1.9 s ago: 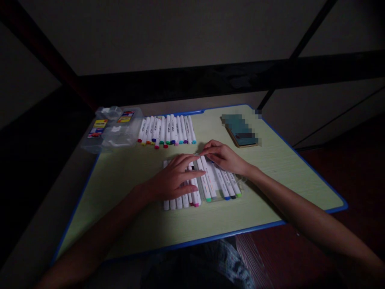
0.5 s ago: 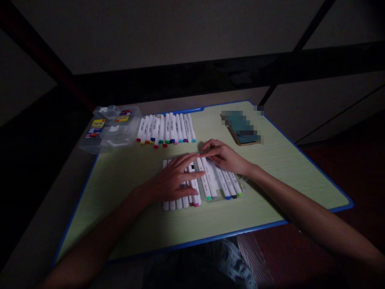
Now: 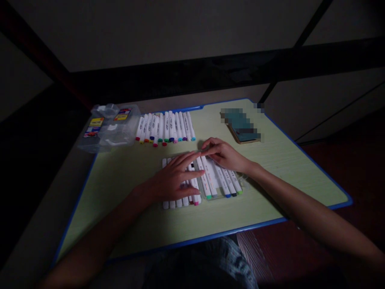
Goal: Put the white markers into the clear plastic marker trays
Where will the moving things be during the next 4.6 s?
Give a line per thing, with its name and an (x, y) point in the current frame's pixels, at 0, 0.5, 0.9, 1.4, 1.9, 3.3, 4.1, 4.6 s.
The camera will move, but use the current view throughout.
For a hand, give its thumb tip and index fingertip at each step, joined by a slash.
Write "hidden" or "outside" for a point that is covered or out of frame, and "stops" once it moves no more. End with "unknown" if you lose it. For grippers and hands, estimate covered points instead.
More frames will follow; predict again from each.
white marker with pink end: (195, 185) (195, 185) (195, 185) (195, 185) (192, 179) (194, 178) stops
left hand: (199, 193)/(206, 175) (199, 191)/(206, 175) (199, 193)/(206, 175) (181, 158)/(186, 152) (182, 160)/(189, 157) (184, 158)/(190, 157) (186, 161)/(193, 155) (186, 163)/(195, 158)
right hand: (209, 154)/(196, 158) (209, 154)/(196, 158) (208, 153)/(196, 157) (210, 160)/(198, 161) (198, 214)/(195, 210) (204, 209)/(207, 210) (203, 204)/(202, 205) (203, 206)/(206, 208)

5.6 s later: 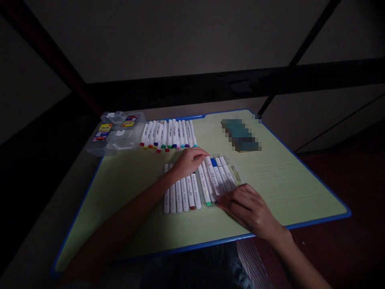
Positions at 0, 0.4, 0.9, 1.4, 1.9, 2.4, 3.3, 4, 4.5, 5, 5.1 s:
white marker with pink end: (213, 177) (212, 179) (213, 179) (213, 180) (213, 178) (212, 176) (221, 174) (225, 173) stops
left hand: (204, 156)/(210, 158) (198, 157)/(208, 159) (200, 158)/(209, 161) (200, 158)/(209, 161) (202, 158)/(209, 159) (205, 158)/(209, 157) (209, 152)/(212, 150) (212, 158)/(212, 162) (211, 156)/(213, 158) stops
right hand: (224, 204)/(222, 207) (224, 207)/(220, 206) (224, 206)/(220, 205) (223, 206)/(220, 204) (223, 205)/(219, 202) (222, 205)/(217, 200) (233, 194)/(235, 196) (232, 189)/(236, 192) (231, 190)/(234, 192) (230, 196)/(225, 195) (229, 196)/(225, 196)

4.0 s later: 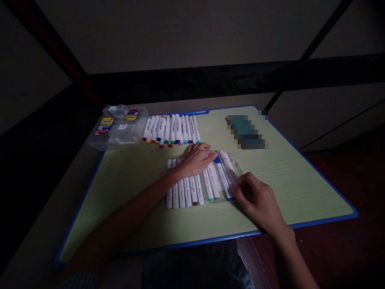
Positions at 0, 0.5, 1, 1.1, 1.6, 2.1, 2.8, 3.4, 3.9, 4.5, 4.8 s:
left hand: (216, 154)/(215, 159) (215, 152)/(217, 155) (211, 151)/(214, 153) (212, 151)/(215, 153) (209, 151)/(212, 154) (209, 151)/(211, 157) (209, 153)/(209, 160) (209, 152)/(207, 162) (209, 152)/(210, 159) (209, 151)/(211, 155) (211, 152)/(216, 144)
right hand: (236, 187)/(239, 189) (234, 188)/(237, 189) (233, 193)/(228, 192) (232, 193)/(227, 193) (230, 194)/(224, 190) (226, 199)/(220, 190) (226, 198)/(220, 190) (225, 199)/(219, 190) (228, 190)/(228, 185) (236, 186)/(239, 183) (238, 187)/(240, 183)

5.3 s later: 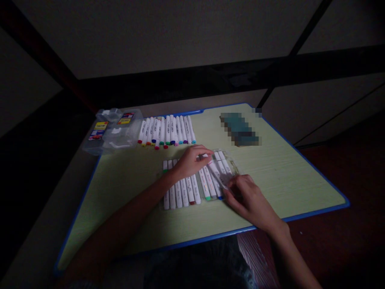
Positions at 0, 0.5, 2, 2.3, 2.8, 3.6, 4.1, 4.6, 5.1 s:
left hand: (210, 158)/(214, 156) (207, 155)/(212, 157) (209, 157)/(214, 155) (209, 159)/(214, 161) (211, 159)/(213, 162) (213, 159)/(214, 164) (213, 159)/(213, 166) (208, 152)/(213, 156) (193, 140)/(197, 139)
right hand: (226, 191)/(230, 194) (226, 187)/(231, 194) (232, 212)/(225, 192) (230, 211)/(224, 189) stops

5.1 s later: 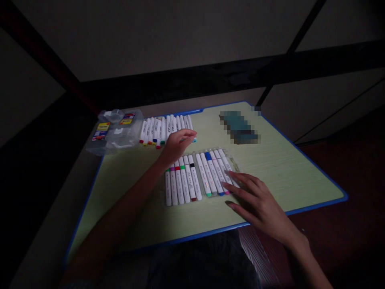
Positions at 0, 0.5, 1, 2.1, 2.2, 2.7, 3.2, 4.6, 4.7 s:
left hand: (193, 139)/(198, 137) (187, 152)/(189, 159) (188, 152)/(189, 160) (188, 152)/(189, 159) (188, 152)/(189, 159) (187, 151)/(191, 157) (188, 153)/(191, 158) (190, 151)/(190, 153) (190, 151)/(190, 152)
right hand: (233, 205)/(225, 185) (203, 207)/(195, 196) (205, 204)/(198, 198) (206, 204)/(200, 200) (206, 205)/(200, 201) (206, 202)/(200, 200) (206, 202)/(201, 198) (207, 201)/(200, 194) (207, 202)/(199, 193)

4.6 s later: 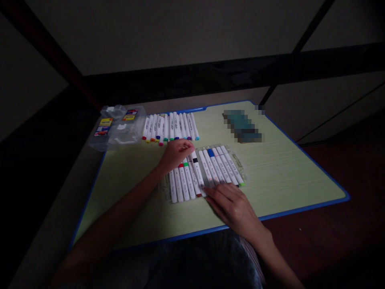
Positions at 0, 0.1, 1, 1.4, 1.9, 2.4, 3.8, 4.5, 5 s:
white marker with black band: (198, 172) (198, 171) (187, 174) (186, 175) stops
white marker with brown end: (194, 175) (194, 175) (194, 175) (194, 175) (194, 175) (194, 175) (196, 172) (205, 170) (214, 167)
left hand: (193, 149)/(193, 150) (193, 148)/(193, 150) (181, 149)/(183, 152) (181, 150)/(183, 153) (187, 151)/(187, 156) (187, 151)/(186, 157) (190, 150)/(190, 149) (196, 149)/(198, 151) (189, 145)/(193, 144)
right hand: (210, 199)/(203, 191) (210, 199)/(202, 191) (209, 199)/(203, 195) (208, 200)/(204, 198) (207, 203)/(204, 202) (209, 201)/(207, 204) (210, 200)/(204, 199) (218, 195)/(217, 199) (225, 188)/(225, 195)

